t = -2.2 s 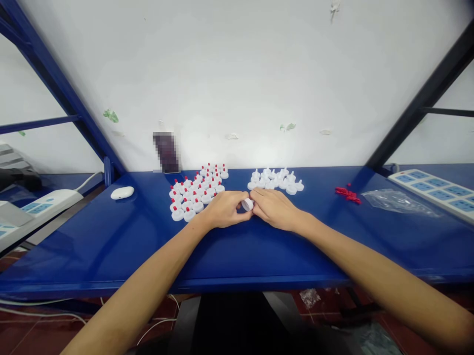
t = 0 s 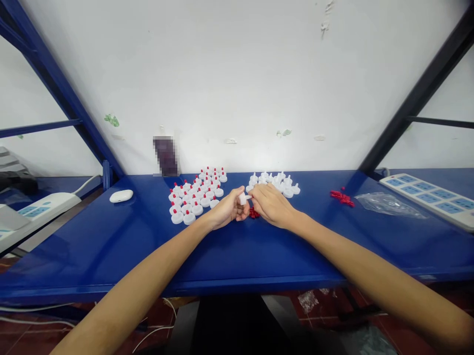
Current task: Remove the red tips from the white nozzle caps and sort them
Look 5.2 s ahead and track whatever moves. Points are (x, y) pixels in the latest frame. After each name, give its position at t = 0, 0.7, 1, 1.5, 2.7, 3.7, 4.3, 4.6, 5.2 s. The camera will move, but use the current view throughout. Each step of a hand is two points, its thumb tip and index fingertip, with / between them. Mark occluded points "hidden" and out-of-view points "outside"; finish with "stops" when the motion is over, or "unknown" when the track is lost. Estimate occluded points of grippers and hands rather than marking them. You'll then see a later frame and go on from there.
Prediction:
white nozzle cap: (244, 198) (247, 204) (211, 180) (241, 204) (247, 200) (247, 201) (251, 196) (255, 192) (256, 193)
left hand: (244, 186)/(245, 214) (252, 198)/(247, 214) (220, 181)/(216, 195) (245, 210)/(247, 200) (239, 207)/(246, 204) (237, 209)/(242, 213) (236, 204)/(240, 208) (234, 203)/(237, 205) (232, 197)/(229, 199)
right hand: (254, 199)/(250, 202) (254, 206)/(254, 210) (272, 183)/(272, 191) (265, 200)/(270, 205) (265, 205)/(263, 207) (257, 204)/(250, 201) (255, 201)/(252, 199) (260, 197)/(257, 194) (262, 196)/(258, 197)

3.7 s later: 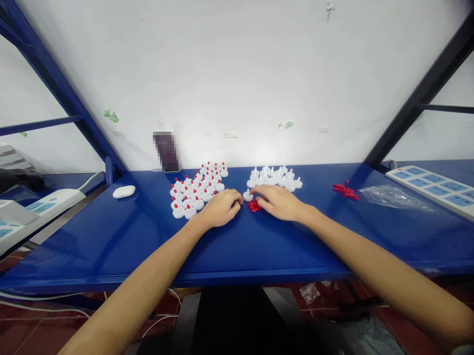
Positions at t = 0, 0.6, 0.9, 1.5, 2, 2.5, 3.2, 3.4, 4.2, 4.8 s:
white nozzle cap: (248, 195) (252, 190) (256, 187) (256, 187) (256, 187) hidden hidden hidden hidden hidden
white nozzle cap: hidden hidden hidden hidden (232, 202) (238, 202) (242, 199) (243, 198) (242, 204) (246, 209)
left hand: (238, 203)/(243, 207) (237, 198)/(241, 202) (235, 197)/(238, 199) (232, 192)/(230, 193) (231, 191)/(235, 184) (242, 206)/(247, 194) (242, 202)/(253, 187) (243, 202)/(252, 188) (243, 207)/(243, 204) (248, 214)/(245, 210)
right hand: (258, 198)/(251, 196) (256, 195)/(253, 194) (261, 191)/(258, 189) (263, 190)/(259, 191) (262, 189)/(266, 196) (259, 192)/(255, 194) (247, 205)/(250, 202) (247, 203)/(253, 204) (250, 212)/(252, 209) (252, 216)/(257, 215)

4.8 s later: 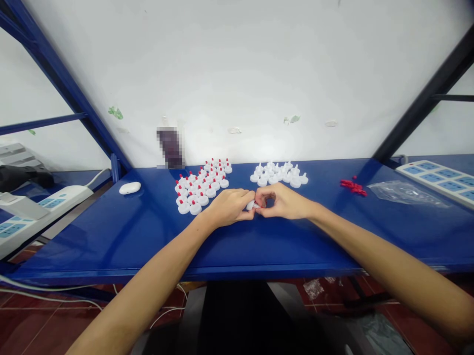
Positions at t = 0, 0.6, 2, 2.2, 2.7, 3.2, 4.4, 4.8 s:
white nozzle cap: (251, 205) (246, 201) (245, 196) (242, 191) (250, 188) (261, 191) (263, 194) (262, 190)
small red tip: (254, 203) (254, 204) hidden hidden (248, 181) (248, 193) hidden hidden
left hand: (253, 209)/(249, 206) (249, 204)/(247, 202) (252, 198)/(250, 199) (251, 195)/(253, 202) (253, 187)/(251, 183) (253, 194)/(250, 199) (258, 187)/(245, 200) (260, 187)/(251, 203)
right hand: (258, 212)/(263, 210) (254, 206)/(259, 205) (254, 191)/(262, 204) (252, 193)/(256, 207) (248, 202)/(257, 197) (254, 197)/(263, 203) (258, 195)/(265, 195) (259, 189)/(275, 197)

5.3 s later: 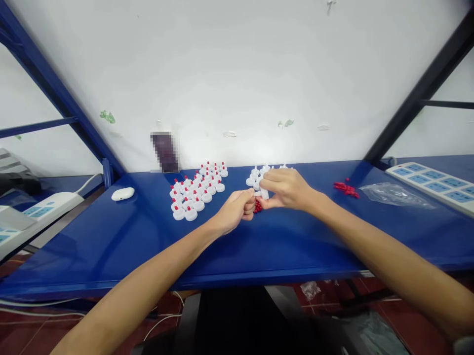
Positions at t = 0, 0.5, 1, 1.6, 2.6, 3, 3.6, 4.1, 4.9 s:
white nozzle cap: (264, 193) (263, 218) (287, 274) (265, 246) (286, 175) (285, 184) (282, 188) hidden hidden
left hand: (257, 188)/(247, 203) (258, 217)/(256, 230) (276, 281)/(268, 298) (260, 246)/(258, 253) (244, 198)/(250, 196) (244, 203)/(248, 199) (233, 198)/(235, 193) (240, 205)/(247, 200) (231, 195)/(242, 195)
right hand: (258, 196)/(271, 195) (256, 221)/(267, 212) (274, 275)/(291, 267) (264, 245)/(275, 240) (280, 174)/(281, 168) (284, 182)/(282, 184) (281, 188)/(276, 182) (284, 183)/(278, 180) (278, 191)/(273, 192)

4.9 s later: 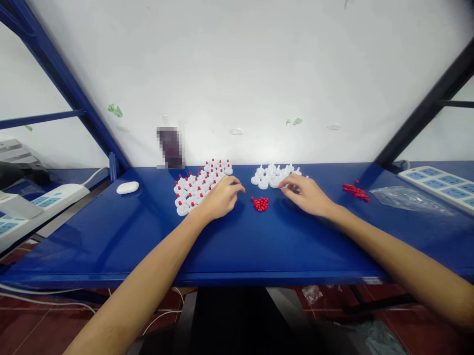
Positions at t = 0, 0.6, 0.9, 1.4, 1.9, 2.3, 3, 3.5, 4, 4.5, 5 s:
white nozzle cap: hidden (240, 195) (257, 196) (264, 202) (268, 203) (267, 207) (269, 209) (271, 209) (270, 209) (269, 208) (269, 201)
small red tip: hidden hidden (253, 189) (257, 196) (257, 199) (260, 209) (260, 207) (261, 205) hidden hidden hidden
left hand: (236, 192)/(246, 193) (239, 191)/(247, 195) (254, 188)/(251, 187) (262, 193)/(258, 191) (263, 205)/(253, 208) (261, 207)/(251, 211) (263, 205)/(253, 215) (259, 208)/(257, 209) (263, 210)/(257, 208) (265, 212)/(258, 214) (250, 200)/(249, 204)
right hand: (284, 190)/(279, 191) (267, 185)/(265, 189) (259, 206)/(255, 183) (257, 213)/(257, 202) (262, 209)/(261, 205) (260, 215)/(260, 209) (262, 214)/(259, 211) (262, 215)/(267, 214) (261, 215)/(269, 218) (260, 213)/(272, 219) (263, 203)/(262, 204)

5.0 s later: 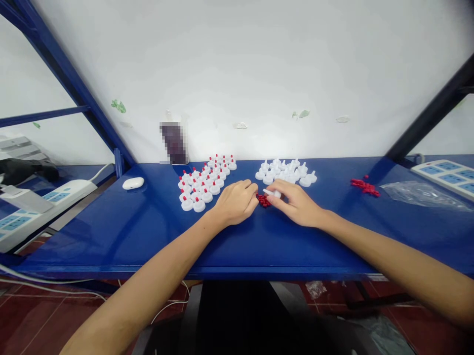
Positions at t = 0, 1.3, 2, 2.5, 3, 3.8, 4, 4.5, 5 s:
white nozzle cap: (275, 195) (277, 183) (276, 185) hidden hidden hidden hidden hidden hidden
white nozzle cap: (219, 182) hidden hidden (273, 195) (277, 198) (276, 202) (277, 204) (278, 206) (275, 210)
left hand: (255, 195)/(254, 198) (243, 192)/(245, 190) (234, 189)/(236, 190) (265, 198)/(276, 191) (264, 199)/(264, 198) (270, 208)/(262, 208) (271, 209)/(263, 209) (270, 212)/(262, 210) (266, 208)/(261, 210)
right hand: (269, 197)/(267, 199) (280, 187)/(276, 182) (276, 192)/(271, 188) (266, 204)/(263, 196) (267, 206)/(276, 206) (265, 207)/(278, 213) (271, 208)/(283, 211) (273, 211)/(283, 212) (267, 211)/(276, 210)

